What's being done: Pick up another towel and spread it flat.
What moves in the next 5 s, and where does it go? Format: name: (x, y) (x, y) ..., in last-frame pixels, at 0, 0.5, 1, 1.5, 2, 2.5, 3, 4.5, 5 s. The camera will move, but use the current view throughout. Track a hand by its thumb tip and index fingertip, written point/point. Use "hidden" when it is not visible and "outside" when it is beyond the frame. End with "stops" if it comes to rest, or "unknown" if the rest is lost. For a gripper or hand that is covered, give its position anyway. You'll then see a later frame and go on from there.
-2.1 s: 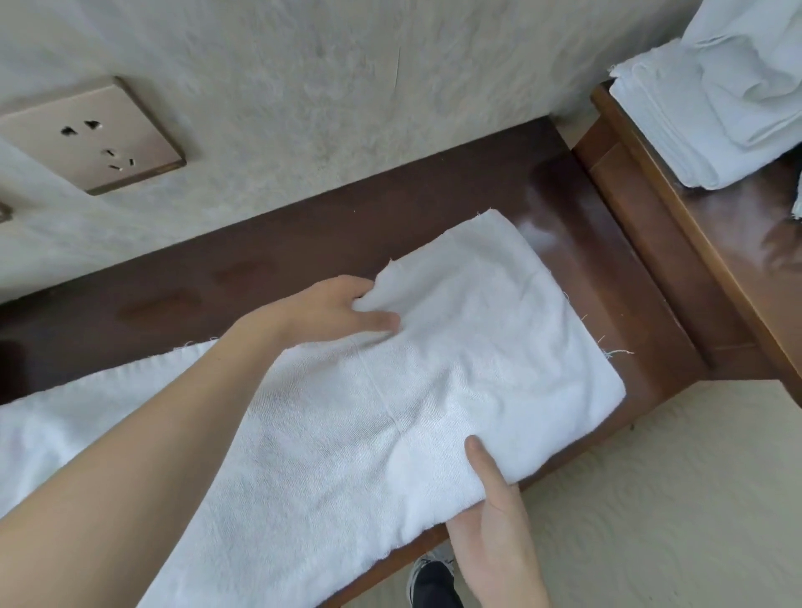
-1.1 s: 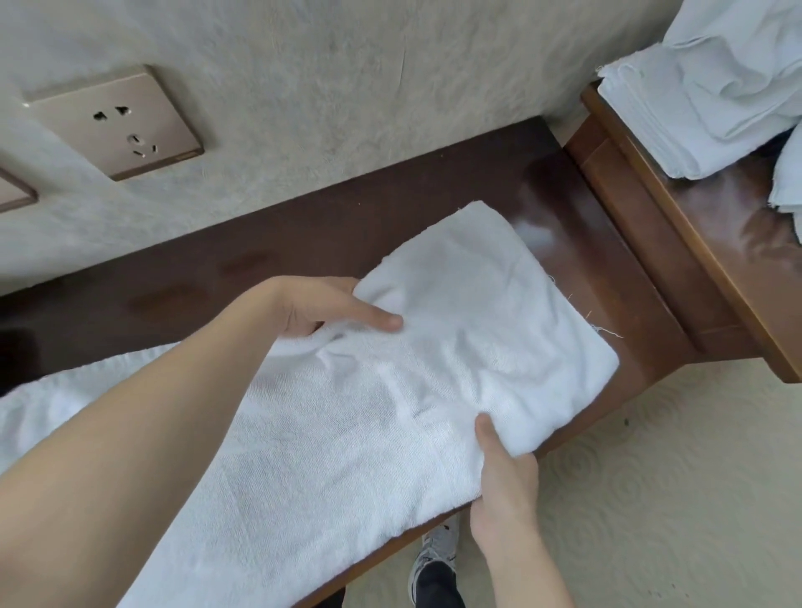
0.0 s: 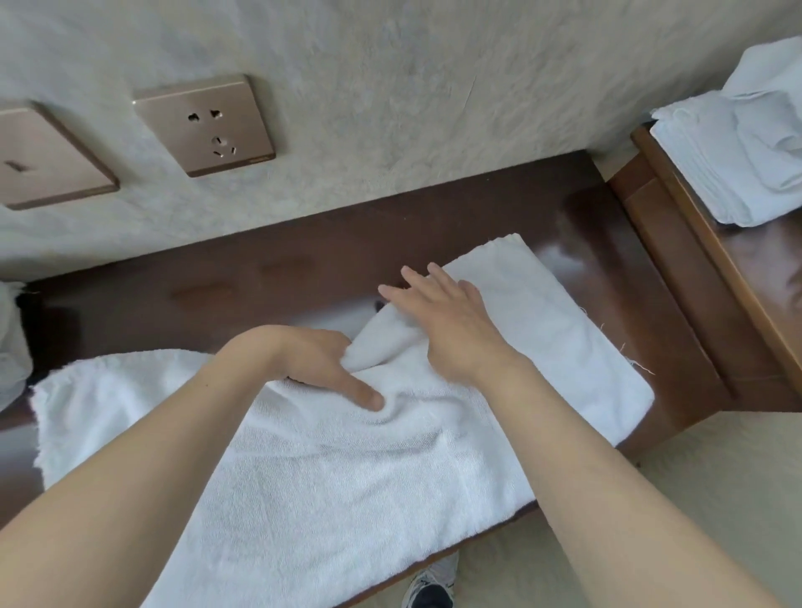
white towel: (351, 445) (333, 443) (350, 410) (371, 392) (380, 388) (339, 373) (386, 393) (362, 383) (363, 386)
left hand: (388, 408)/(368, 390) (345, 398)/(373, 371) (354, 321)/(343, 288) (378, 281)/(333, 297) (399, 253)/(364, 271) (463, 296)/(421, 250) (473, 284)/(448, 277) (489, 276)/(459, 236) (484, 289)/(453, 249)
right hand: (452, 328)/(382, 286) (453, 318)/(431, 319) (460, 279)/(495, 269) (455, 255)/(508, 250) (497, 228)/(525, 213) (486, 271)/(488, 233) (536, 254)/(548, 259) (530, 245)/(528, 211) (510, 244)/(508, 208)

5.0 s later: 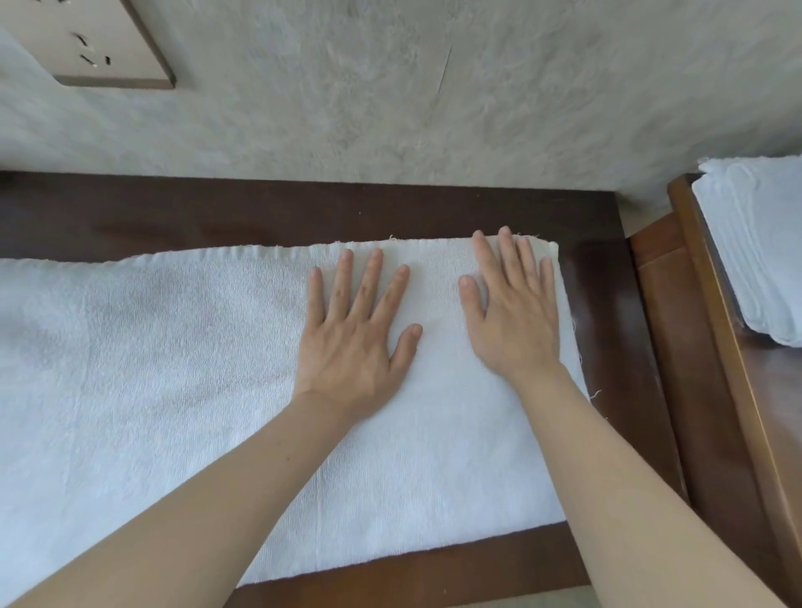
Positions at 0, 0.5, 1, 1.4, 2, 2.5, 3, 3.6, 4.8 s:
white towel: (226, 395) (208, 401) (215, 399) (217, 404) (229, 439) (227, 427) (220, 421) (203, 438) (200, 462)
left hand: (415, 323)/(396, 264) (400, 338)/(376, 270) (399, 341)/(372, 270) (395, 342)/(370, 272) (274, 362)/(246, 289) (216, 354)/(193, 280) outside outside outside
right hand: (472, 278)/(486, 234) (433, 335)/(444, 286) (468, 411)/(500, 359) (448, 410)/(480, 354) (492, 399)/(542, 351) (234, 331)/(254, 273) (224, 336)/(254, 272) (228, 339)/(259, 275) (75, 442)/(116, 350)

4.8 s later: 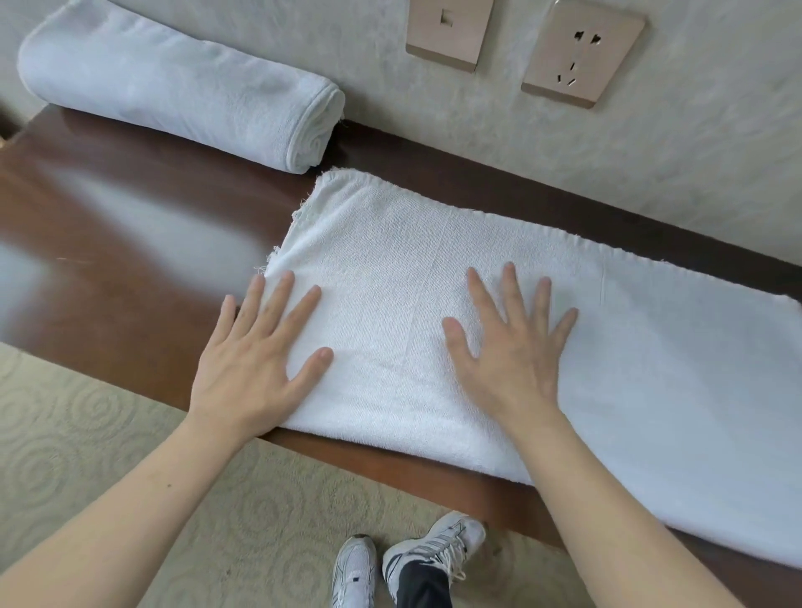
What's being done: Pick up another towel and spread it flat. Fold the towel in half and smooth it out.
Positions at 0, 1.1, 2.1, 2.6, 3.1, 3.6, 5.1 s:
white towel: (539, 364) (529, 350) (534, 343) (528, 351) (555, 344) (592, 330) (387, 283)
left hand: (326, 346)/(313, 287) (374, 216)/(361, 172) (504, 253)/(504, 209) (605, 310)/(600, 265) (762, 368)/(750, 323) outside/(779, 308) (341, 190)/(348, 142)
right hand: (454, 315)/(479, 267) (400, 345)/(429, 294) (459, 337)/(469, 306) (628, 339)/(646, 302) (782, 434)/(790, 419) outside (218, 263)/(260, 306)

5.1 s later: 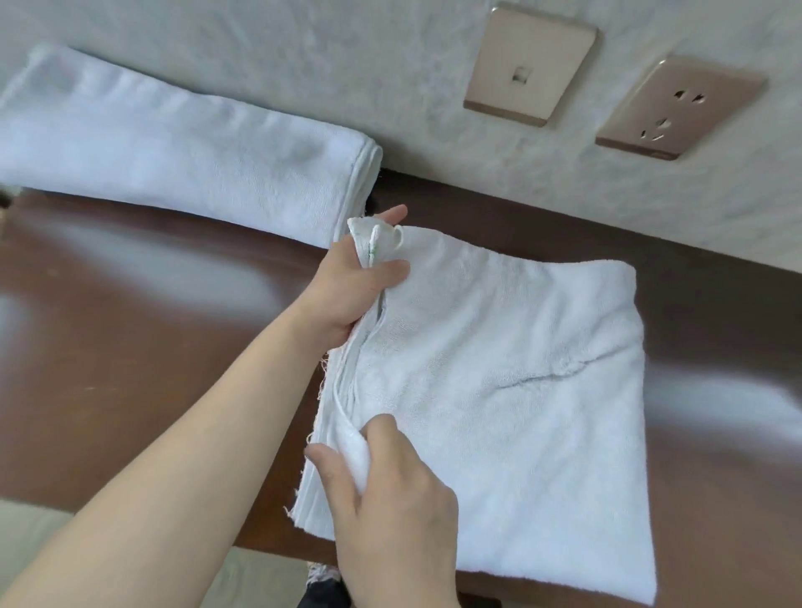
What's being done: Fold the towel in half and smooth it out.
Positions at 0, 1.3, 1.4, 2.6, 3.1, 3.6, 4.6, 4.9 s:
white towel: (495, 407) (476, 409) (473, 409) (476, 405) (520, 405) (535, 409) (534, 407) (540, 411)
left hand: (404, 276)/(404, 217) (380, 423)/(335, 352) (378, 420)/(344, 357) (449, 461)/(399, 397) (457, 397)/(461, 329) (505, 327)/(536, 273) (455, 561)/(472, 473) (455, 586)/(497, 515)
right hand: (317, 430)/(361, 457) (459, 388)/(478, 336) (471, 392)/(493, 339) (412, 314)/(403, 265) (510, 285)/(519, 242) (598, 351)/(635, 315) (568, 463)/(565, 409) (510, 587)/(518, 496)

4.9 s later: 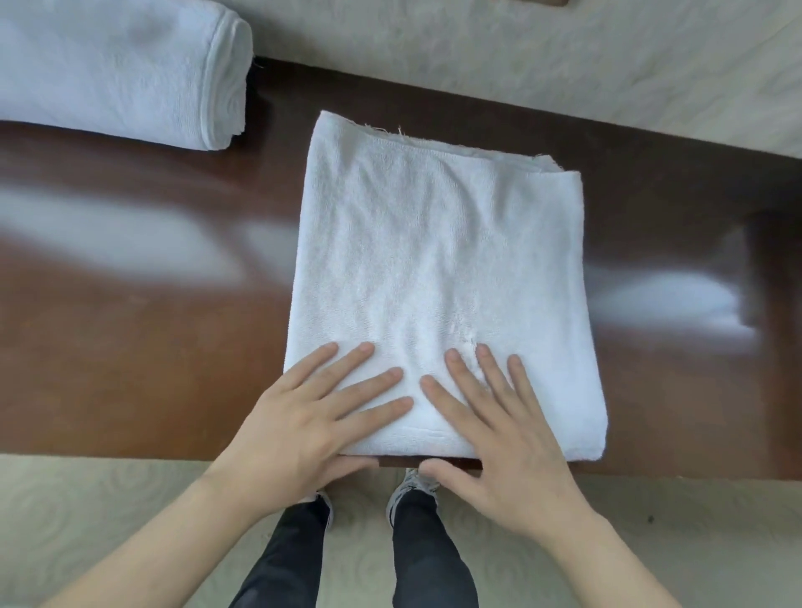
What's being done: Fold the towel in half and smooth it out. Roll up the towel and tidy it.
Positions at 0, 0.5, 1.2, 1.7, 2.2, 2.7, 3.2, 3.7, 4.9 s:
white towel: (445, 295) (451, 282) (501, 194) (479, 186) (459, 192) (455, 183) (460, 187) (457, 184) (427, 181)
left hand: (374, 462)/(407, 394) (391, 396)/(402, 359) (402, 193)/(389, 114) (369, 122)/(361, 139) (358, 130)/(324, 174) (427, 128)/(405, 89) (467, 152)/(424, 107) (438, 141)/(389, 104) (338, 55)/(307, 137)
right hand: (423, 453)/(428, 375) (503, 428)/(474, 376) (541, 191)/(533, 190) (538, 154)/(547, 157) (505, 126)/(531, 136) (475, 137)/(480, 106) (498, 143)/(489, 109) (494, 144)/(492, 122) (517, 115)/(550, 161)

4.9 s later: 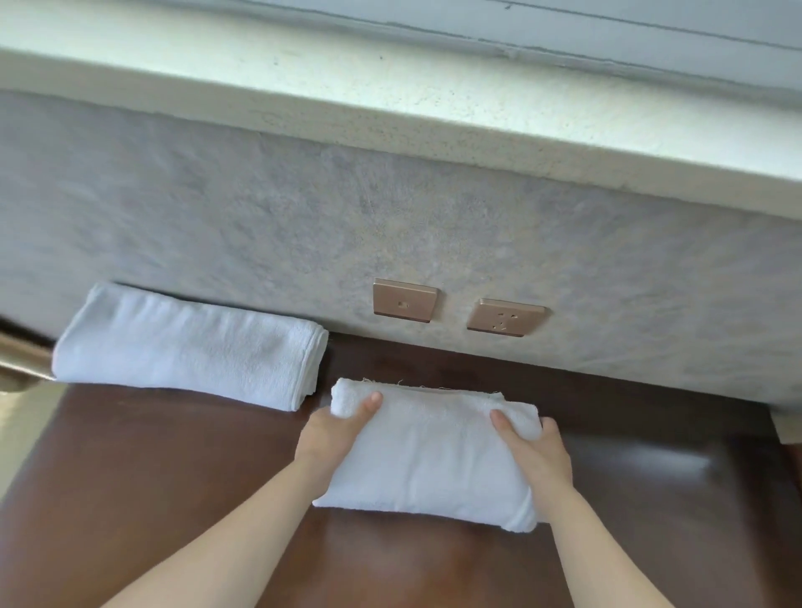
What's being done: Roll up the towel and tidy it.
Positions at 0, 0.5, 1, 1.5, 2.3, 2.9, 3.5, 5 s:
white towel: (432, 454) (243, 421) (158, 326) (179, 335) (186, 333) (185, 331) (177, 329) (184, 337)
left hand: (380, 390)/(357, 419) (127, 355)/(178, 349) (101, 264)/(94, 286) (125, 270)/(111, 290) (120, 266)/(102, 270) (165, 326)/(184, 291) (163, 323)/(175, 288) (248, 410)/(265, 333)
right hand: (493, 411)/(525, 423) (350, 403)/(347, 418) (209, 283)/(260, 317) (246, 298)/(275, 316) (270, 302)/(302, 318) (193, 340)/(228, 305) (174, 310)/(217, 295) (282, 406)/(290, 363)

